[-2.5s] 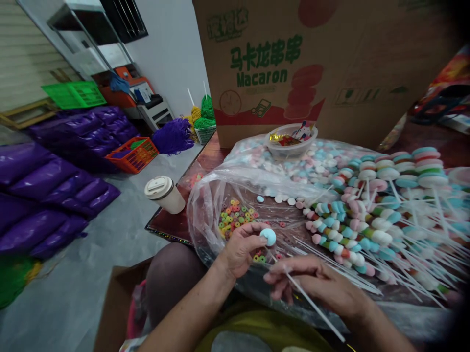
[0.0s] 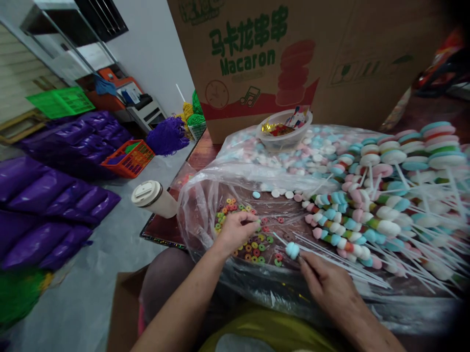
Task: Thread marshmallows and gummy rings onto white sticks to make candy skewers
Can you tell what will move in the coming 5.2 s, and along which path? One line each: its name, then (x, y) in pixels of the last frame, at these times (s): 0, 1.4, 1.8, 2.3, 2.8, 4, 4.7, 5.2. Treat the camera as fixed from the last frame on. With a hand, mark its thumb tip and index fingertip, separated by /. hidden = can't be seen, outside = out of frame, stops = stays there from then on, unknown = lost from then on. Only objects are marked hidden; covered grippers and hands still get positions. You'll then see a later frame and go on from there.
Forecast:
white candy skewer stick: (288, 246) (278, 247) (279, 244) (277, 246) (272, 246) (276, 218) (280, 218) (275, 240)
blue and white marshmallow: (292, 250) (282, 251) (282, 247) (279, 248) (275, 248) (276, 219) (279, 217) (280, 243)
left hand: (261, 226)/(262, 226) (262, 241)/(268, 235) (257, 231)/(260, 228) (264, 232)/(261, 232) (261, 230)/(258, 231) (269, 230)/(270, 223) (277, 237)/(276, 226) (263, 232)/(261, 223)
right hand: (298, 262)/(292, 265) (291, 263)/(283, 266) (294, 260)/(288, 264) (291, 261)/(284, 263) (290, 261)/(283, 265) (275, 232)/(274, 229) (273, 229)/(274, 232) (291, 260)/(287, 262)

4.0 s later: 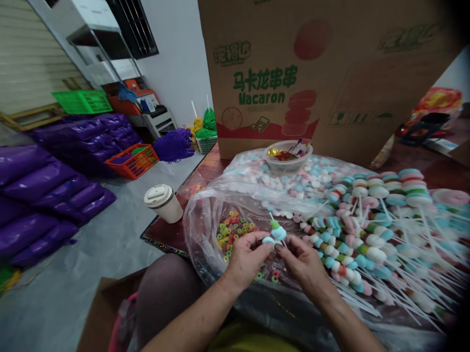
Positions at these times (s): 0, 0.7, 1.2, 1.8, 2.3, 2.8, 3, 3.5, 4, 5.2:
white candy skewer stick: (278, 233) (282, 232) (275, 254) (273, 254) (270, 264) (286, 259) (281, 261) (275, 267) (278, 261) (274, 258)
blue and white marshmallow: (278, 234) (281, 231) (280, 257) (274, 255) (271, 265) (290, 265) (285, 267) (279, 273) (282, 267) (280, 263)
blue and white marshmallow: (268, 241) (273, 242) (261, 240) (267, 244) (265, 253) (280, 252) (276, 255) (270, 261) (273, 255) (270, 251)
left hand: (272, 242)/(272, 237) (280, 249)/(278, 239) (265, 245)/(263, 236) (264, 254)/(270, 242) (268, 238)/(269, 245) (276, 247)/(269, 237) (252, 243)/(254, 244) (254, 249)/(259, 245) (254, 249)/(259, 241) (262, 237)/(260, 240)
right hand: (277, 245)/(276, 243) (276, 241)/(276, 245) (289, 274)/(285, 277) (287, 274)/(278, 273) (280, 285)/(276, 293) (293, 274)/(288, 277) (293, 277)/(291, 284) (289, 281)/(285, 289) (288, 278)/(284, 284) (289, 274)/(282, 278)

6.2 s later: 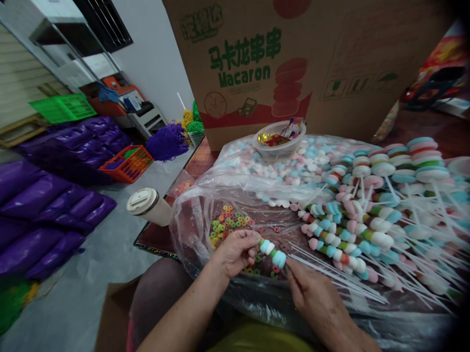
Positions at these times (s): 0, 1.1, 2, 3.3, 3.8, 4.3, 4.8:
white candy skewer stick: (272, 253) (278, 236) (270, 232) (259, 255) (256, 254) (255, 245) outside
blue and white marshmallow: (279, 259) (280, 245) (272, 240) (266, 262) (260, 262) (259, 255) hidden
blue and white marshmallow: (267, 247) (276, 226) (267, 223) (256, 251) (255, 250) (252, 241) hidden
white marshmallow: hidden (272, 264) (261, 249) (246, 241) (251, 240) (248, 229) hidden
left hand: (262, 238)/(259, 242) (263, 262)/(266, 258) (265, 254)/(261, 240) (247, 226)/(245, 224) (249, 226)/(254, 240) (243, 214)/(249, 227) (247, 237)/(248, 236)
right hand: (288, 270)/(283, 277) (274, 261)/(271, 259) (277, 254)/(278, 271) (281, 282)/(271, 278) (271, 278)/(262, 274) (279, 283)/(267, 269) (439, 204)/(464, 207)

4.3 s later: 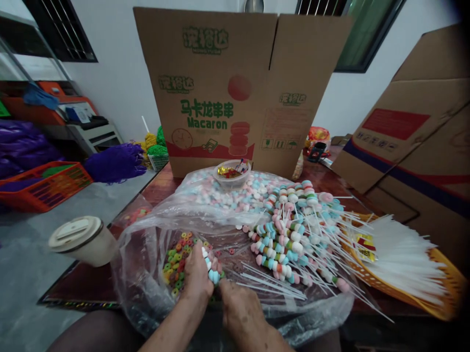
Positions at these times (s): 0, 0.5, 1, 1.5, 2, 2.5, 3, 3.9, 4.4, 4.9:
white candy skewer stick: (211, 268) (322, 210) hidden hidden hidden hidden hidden hidden hidden hidden
white candy skewer stick: hidden hidden (252, 270) (242, 249) (231, 231) (211, 259) (216, 255) (226, 277) (219, 275) (222, 279)
blue and white marshmallow: hidden hidden hidden (222, 244) (202, 252) (211, 257) (211, 266) (212, 268) (207, 265) (215, 272)
left hand: (201, 237)/(206, 250) (203, 261)/(204, 260) (219, 219)/(223, 214) (217, 246)/(226, 241) (205, 257)/(203, 246) (214, 256)/(215, 253) (213, 259)/(216, 258) (213, 272)/(214, 266) (210, 269)/(209, 263) (213, 281)/(217, 270)
right hand: (231, 303)/(221, 292) (312, 220)/(323, 221) (268, 286)/(265, 292) (246, 258)/(242, 261) (241, 241)/(237, 238) (216, 265)/(212, 260) (211, 267)/(212, 267) (215, 266)/(216, 266) (233, 294)/(223, 282) (237, 298)/(229, 292)

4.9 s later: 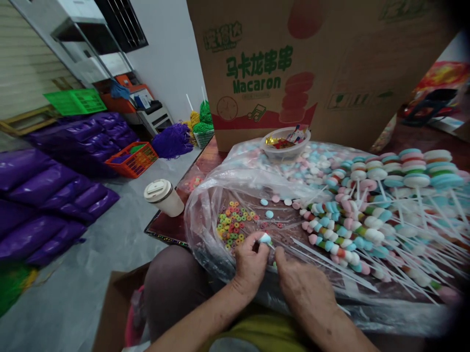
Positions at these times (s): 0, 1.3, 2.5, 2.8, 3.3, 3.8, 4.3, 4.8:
white candy skewer stick: (272, 246) (274, 242) (275, 239) (274, 237) (272, 239) (271, 234) (270, 208) (269, 215)
blue and white marshmallow: (265, 239) (277, 245) (278, 241) (277, 239) (275, 241) (273, 236) (272, 210) (272, 217)
left hand: (263, 246)/(266, 237) (258, 219)/(258, 220) unknown
right hand: (290, 266)/(279, 259) (287, 256)/(282, 262) (287, 253)/(282, 260) (289, 254)/(283, 259) (286, 258)/(281, 260) (282, 245)/(275, 246) (274, 218)/(271, 211) (273, 229)/(269, 217)

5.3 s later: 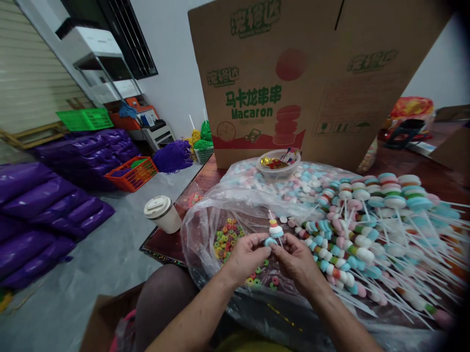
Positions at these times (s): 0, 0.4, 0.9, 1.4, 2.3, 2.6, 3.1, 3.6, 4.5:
white candy skewer stick: (275, 229) (273, 255) (271, 253) (268, 251) (255, 265) (292, 241) (304, 278) (277, 280) (275, 272)
blue and white marshmallow: (276, 232) (279, 259) (276, 257) (270, 252) (256, 267) (296, 247) (311, 285) (284, 286) (280, 278)
blue marshmallow: (270, 242) (255, 239) (260, 241) (261, 242) (281, 236) (287, 234) (296, 271) (269, 275) (268, 266)
left hand: (278, 247)/(281, 240) (262, 242)/(258, 235) (261, 246)/(262, 236) (266, 248)/(265, 240) (253, 240)/(255, 253) (251, 234)/(249, 229) (260, 271)/(261, 272) (265, 259)/(261, 257) (265, 257)/(262, 256)
right hand: (269, 242)/(273, 245) (286, 271)/(282, 276) (291, 277)/(284, 274) (284, 269)/(276, 267) (259, 280)/(249, 277) (297, 264)/(293, 272) (315, 301)/(311, 305) (294, 299)/(289, 308) (292, 290)/(287, 298)

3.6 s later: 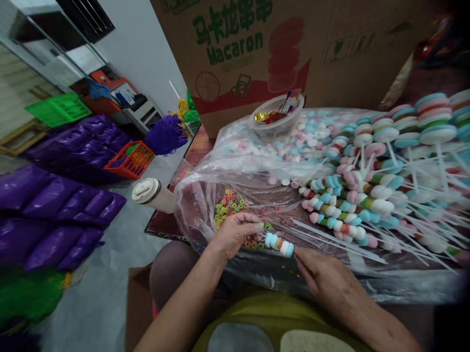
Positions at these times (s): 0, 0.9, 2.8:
white candy skewer stick: (279, 244) (276, 238) (289, 198)
blue and white marshmallow: (287, 249) (283, 243) (293, 203)
blue marshmallow: (271, 241) (269, 233) (286, 195)
right hand: (298, 261)/(293, 269) (296, 253)/(291, 260) (293, 211)/(285, 211)

